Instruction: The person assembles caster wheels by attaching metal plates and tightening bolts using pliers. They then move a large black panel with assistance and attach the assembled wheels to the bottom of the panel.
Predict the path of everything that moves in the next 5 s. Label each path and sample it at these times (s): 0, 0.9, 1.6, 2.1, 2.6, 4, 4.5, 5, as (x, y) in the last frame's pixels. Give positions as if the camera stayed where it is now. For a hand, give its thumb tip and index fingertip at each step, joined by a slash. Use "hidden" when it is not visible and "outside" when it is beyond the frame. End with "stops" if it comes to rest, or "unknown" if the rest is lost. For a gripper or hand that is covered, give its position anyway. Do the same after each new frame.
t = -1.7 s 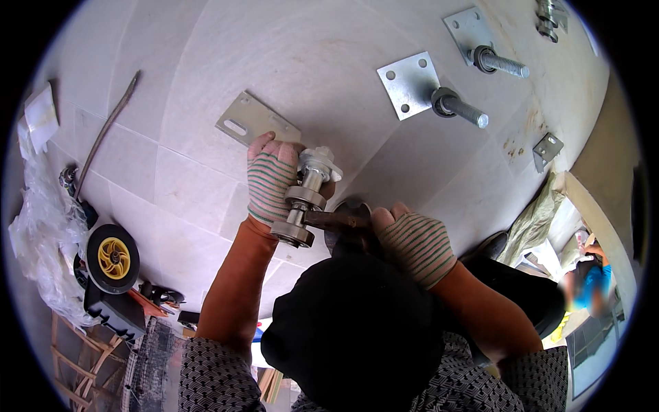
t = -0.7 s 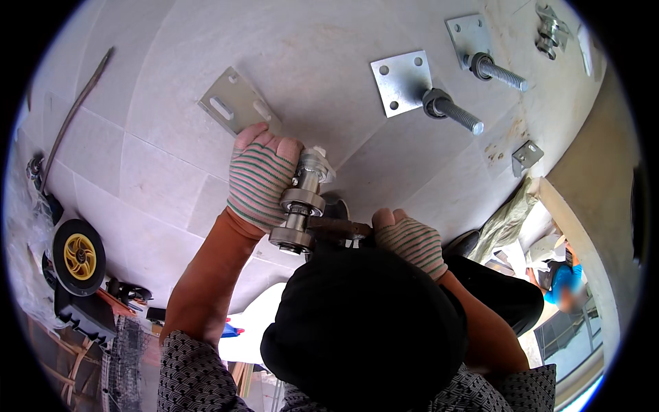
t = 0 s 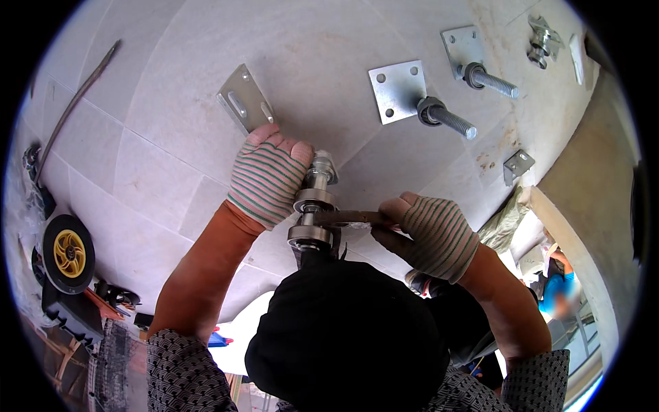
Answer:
steel bracket with double-bearing roller: (314, 182) (294, 154) (278, 121) (324, 95) (378, 97) (576, 144) (616, 241) (608, 230)
red-handled pliers: (362, 217) (352, 208) (372, 187) (377, 174) hidden (386, 181) stops
left hand: (302, 168)/(304, 152) (294, 162)/(296, 128) (331, 152)/(305, 121) (410, 148)/(358, 113) (443, 150)/(393, 115) unknown
right hand: (381, 232)/(390, 220) (368, 233)/(355, 222) (378, 203)/(374, 194) (384, 191)/(385, 184) (449, 184)/(449, 140) unknown

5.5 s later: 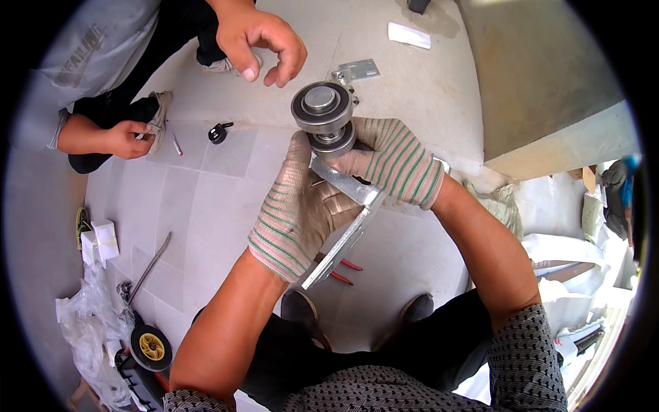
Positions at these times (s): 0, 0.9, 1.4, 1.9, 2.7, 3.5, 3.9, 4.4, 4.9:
steel bracket with double-bearing roller: (335, 165) (293, 156) (207, 108) (90, 116) stops
red-handled pliers: (343, 269) (343, 269) (343, 269) (343, 269) (273, 226) (185, 145) (173, 146) (159, 143) (169, 140)
left hand: (293, 133)/(348, 157) (245, 115)/(311, 111) (140, 99)/(195, 90) (106, 157)/(121, 149) (217, 192)/(225, 196) (200, 173)/(223, 171) (187, 172)/(225, 178) (170, 174)/(211, 177) (182, 172)/(214, 186)
right hand: (329, 166)/(325, 145) (299, 147)/(302, 130) (323, 182)/(323, 184) (349, 268)/(353, 252) (294, 242)/(293, 238) (204, 172)/(203, 165) (197, 176)/(196, 169) (183, 170)/(188, 167) (193, 164)/(198, 168)

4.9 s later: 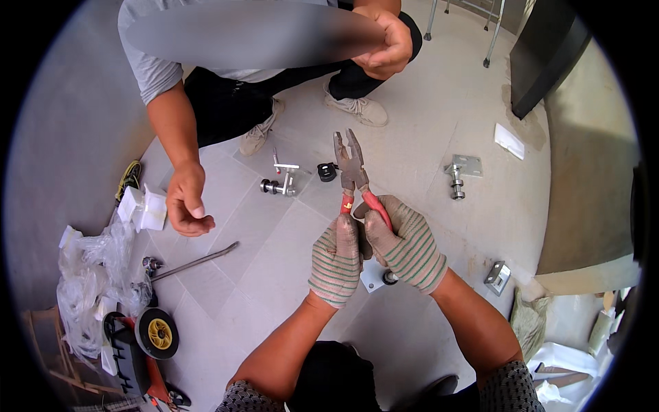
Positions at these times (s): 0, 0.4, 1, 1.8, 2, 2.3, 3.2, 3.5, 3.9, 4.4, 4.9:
red-handled pliers: (355, 182) (379, 200) (376, 204) (374, 202) (374, 198) (373, 198) (295, 123) stops
left hand: (342, 216)/(359, 240) (369, 223)/(379, 247) (363, 223)/(375, 245) (365, 225)/(373, 245) (365, 226)/(373, 245) (366, 226)/(373, 242) (374, 244)/(372, 242) (396, 256)/(394, 257) (443, 285)/(434, 278) (492, 323)/(479, 310) (485, 323)/(475, 308)
right hand: (368, 218)/(360, 220) (389, 226)/(378, 230) (386, 229)/(375, 227) (387, 230)/(376, 232) (387, 231)/(377, 231) (385, 231)/(375, 231) (390, 239)/(374, 225) (437, 287)/(425, 282) (455, 330)/(444, 323) (481, 328)/(474, 313) (479, 332)/(476, 318)

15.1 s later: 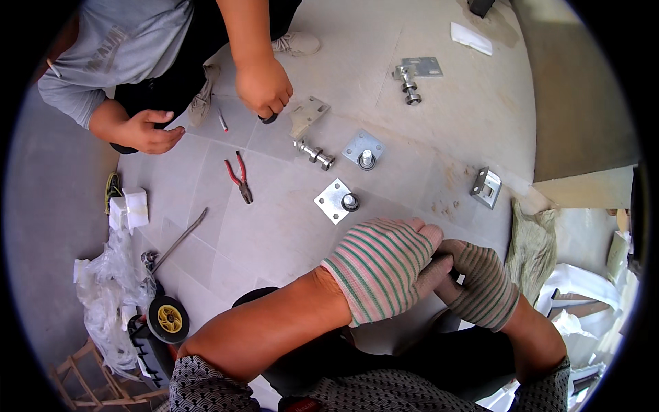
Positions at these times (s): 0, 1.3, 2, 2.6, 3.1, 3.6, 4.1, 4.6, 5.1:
left hand: (440, 265)/(424, 244) (426, 286)/(406, 269) (414, 300)/(390, 282) (411, 328)/(394, 305) (413, 319)/(391, 300) (411, 315)/(389, 295) unknown
right hand: (432, 278)/(432, 252) (434, 291)/(430, 276) (431, 295)/(428, 288) (428, 303)/(432, 293) (427, 301)/(429, 289) (421, 300)/(426, 290) stops

